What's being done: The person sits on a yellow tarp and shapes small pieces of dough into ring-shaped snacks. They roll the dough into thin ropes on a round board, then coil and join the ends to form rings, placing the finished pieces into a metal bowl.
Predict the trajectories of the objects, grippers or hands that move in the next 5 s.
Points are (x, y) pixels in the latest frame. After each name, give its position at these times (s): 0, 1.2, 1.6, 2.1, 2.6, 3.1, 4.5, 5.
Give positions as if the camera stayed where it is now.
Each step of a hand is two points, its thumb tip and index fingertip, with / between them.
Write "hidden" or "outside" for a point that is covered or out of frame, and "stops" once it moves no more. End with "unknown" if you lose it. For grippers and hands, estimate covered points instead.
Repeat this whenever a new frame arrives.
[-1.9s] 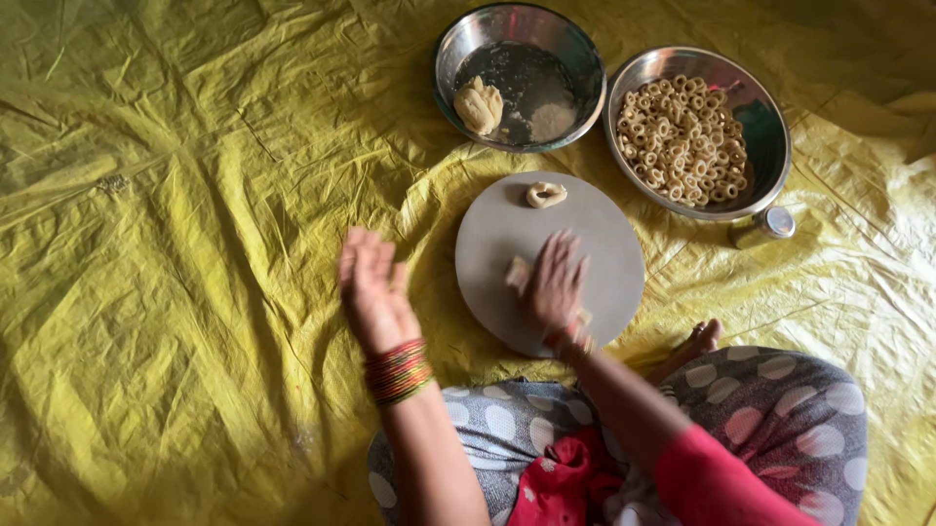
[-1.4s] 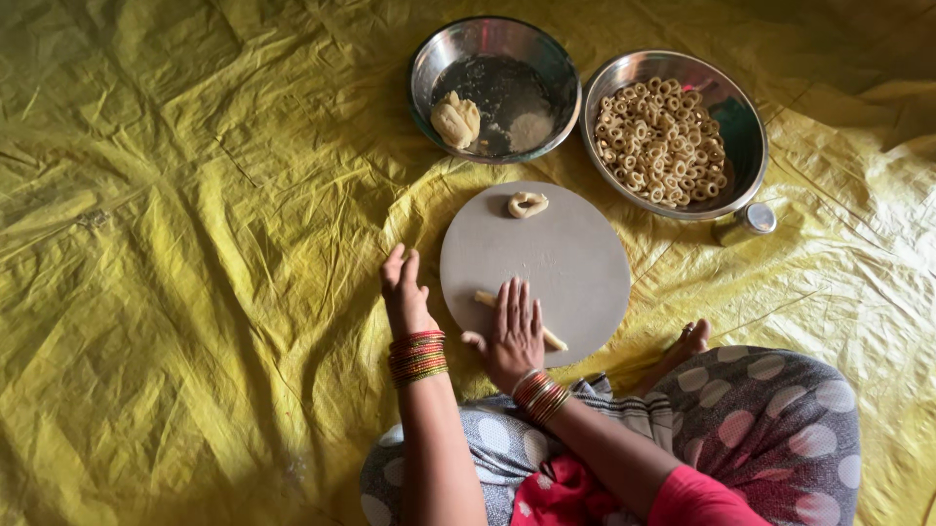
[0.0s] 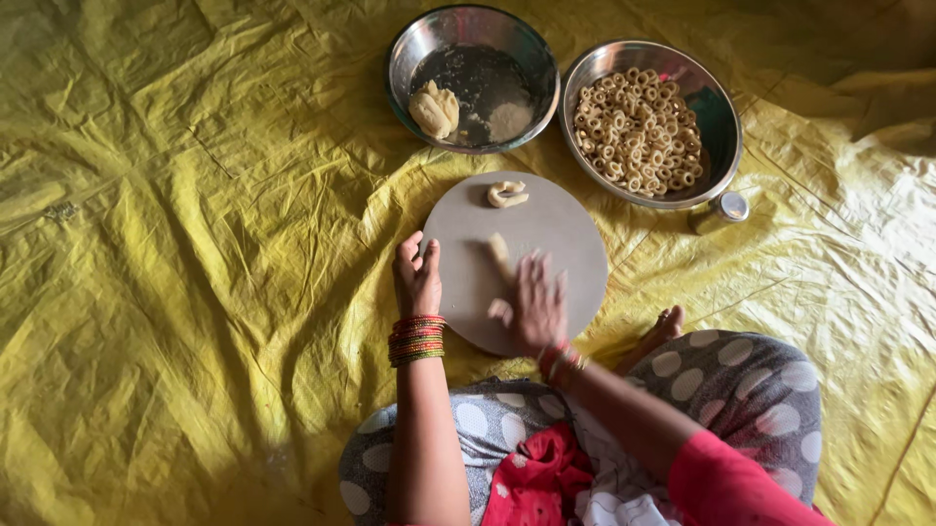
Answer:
long dough rope: (506, 264) (545, 304) (551, 295) (535, 285) (543, 278) (538, 254) (554, 296) (565, 285)
short dough piece: hidden hidden (478, 283) (495, 201) (519, 188) stops
left hand: (432, 243)/(419, 234) (537, 294)/(533, 281) (471, 252)/(474, 251) (460, 245)/(452, 232) (451, 243)/(435, 228) (449, 240)/(429, 230) (440, 233)/(424, 226) (438, 235)/(424, 228)
right hand: (505, 298)/(537, 256) (542, 292)/(536, 283) (544, 295)/(541, 271) (520, 218)/(515, 210) (526, 242)/(554, 192) (527, 221)/(583, 181) (487, 278)/(525, 235) (491, 233)/(541, 198)

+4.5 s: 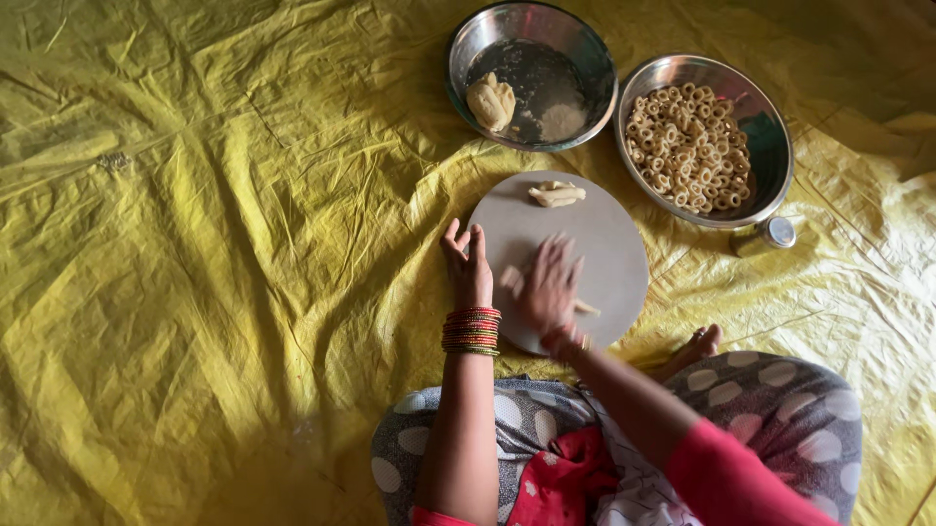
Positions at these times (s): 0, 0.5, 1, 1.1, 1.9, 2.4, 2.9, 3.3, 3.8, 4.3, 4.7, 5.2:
long dough rope: (575, 302) (588, 293) (595, 295) (596, 296) hidden hidden hidden (502, 308) (547, 291) (546, 301) (549, 302) (533, 293)
left hand: (474, 228)/(455, 220) (471, 229)/(455, 222) (469, 228)/(455, 221) (465, 227)/(457, 221) (452, 221)/(452, 211) (448, 220)/(450, 212) (453, 221)/(452, 213) (455, 221)/(454, 216) (508, 251)/(488, 233) (511, 287)/(516, 276) (511, 258)/(494, 242) (501, 244)/(479, 229)
right hand: (509, 278)/(552, 240) (519, 234)/(572, 205) (537, 213)/(590, 194) (524, 236)/(577, 206) (503, 309)/(536, 252) (507, 299)/(544, 247) (499, 321)/(532, 257) (504, 301)/(541, 251) (574, 241)/(599, 206) (582, 318)/(587, 313) (554, 266)/(588, 222) (539, 280)/(571, 236)

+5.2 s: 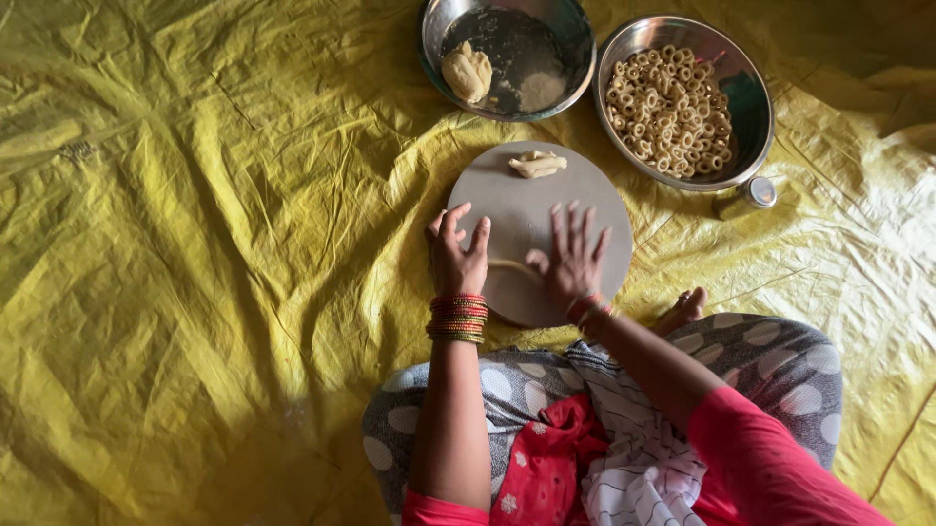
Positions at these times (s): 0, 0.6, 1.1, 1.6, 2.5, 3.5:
long dough rope: (522, 267) (527, 285) (520, 242) (513, 240) (564, 281) (533, 254)
left hand: (488, 219)/(466, 204) (455, 212)/(442, 192) (446, 209)/(438, 201) (455, 211)/(443, 201) (455, 207)/(442, 197) (444, 209)/(443, 206)
right hand: (527, 254)/(558, 209) (527, 263)/(554, 215) (514, 196)/(557, 154) (506, 203)/(541, 159) (473, 223)/(503, 174) (483, 264)/(520, 216)

